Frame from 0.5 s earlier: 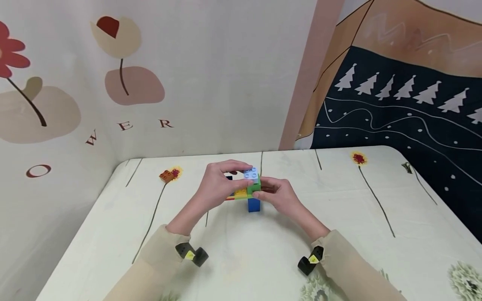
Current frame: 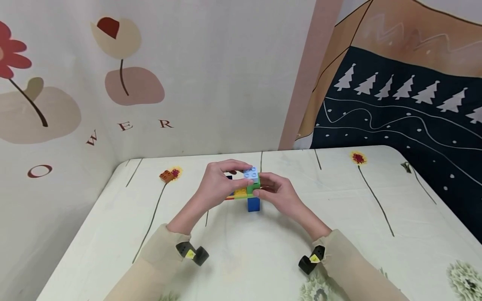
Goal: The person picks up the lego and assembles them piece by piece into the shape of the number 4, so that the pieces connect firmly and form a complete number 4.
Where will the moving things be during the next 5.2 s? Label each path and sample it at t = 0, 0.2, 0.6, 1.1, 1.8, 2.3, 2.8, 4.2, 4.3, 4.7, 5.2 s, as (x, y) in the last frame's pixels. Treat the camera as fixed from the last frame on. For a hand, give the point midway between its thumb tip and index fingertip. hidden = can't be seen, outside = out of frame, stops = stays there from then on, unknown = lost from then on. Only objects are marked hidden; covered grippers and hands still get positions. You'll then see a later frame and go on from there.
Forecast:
left hand: (246, 175) (247, 176) (247, 175) (246, 175) (248, 176) (248, 176) (213, 164) (156, 173) (158, 173) (159, 177) (168, 177)

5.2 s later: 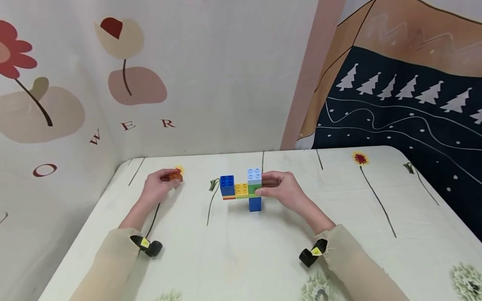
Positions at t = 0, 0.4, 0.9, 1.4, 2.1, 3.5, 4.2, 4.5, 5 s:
brown lego brick: (175, 176) (188, 177) (202, 175) (220, 177) (224, 176) stops
left hand: (170, 176) (182, 177) (199, 176) (216, 176) (220, 177) stops

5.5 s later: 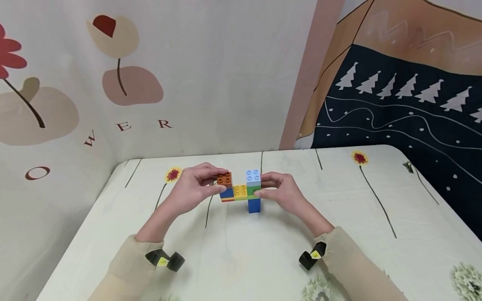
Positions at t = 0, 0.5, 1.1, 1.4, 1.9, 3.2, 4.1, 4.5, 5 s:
multicolored lego assembly: (246, 194) (246, 194) (246, 193) (246, 194) (246, 194) (246, 193) (248, 189) (252, 182) (252, 178)
light blue lego brick: (253, 177) (253, 177) (254, 177) (253, 176) (253, 176) (253, 176) (255, 167) (258, 158) (257, 155)
brown lego brick: (224, 180) (224, 180) (225, 179) (229, 179) (224, 179) (224, 180) (228, 168) (233, 160) (235, 157)
left hand: (220, 181) (219, 181) (222, 180) (225, 181) (220, 181) (215, 190) (218, 183) (224, 177) (225, 172)
right hand: (249, 186) (249, 186) (249, 186) (249, 186) (249, 186) (248, 186) (252, 180) (255, 171) (256, 167)

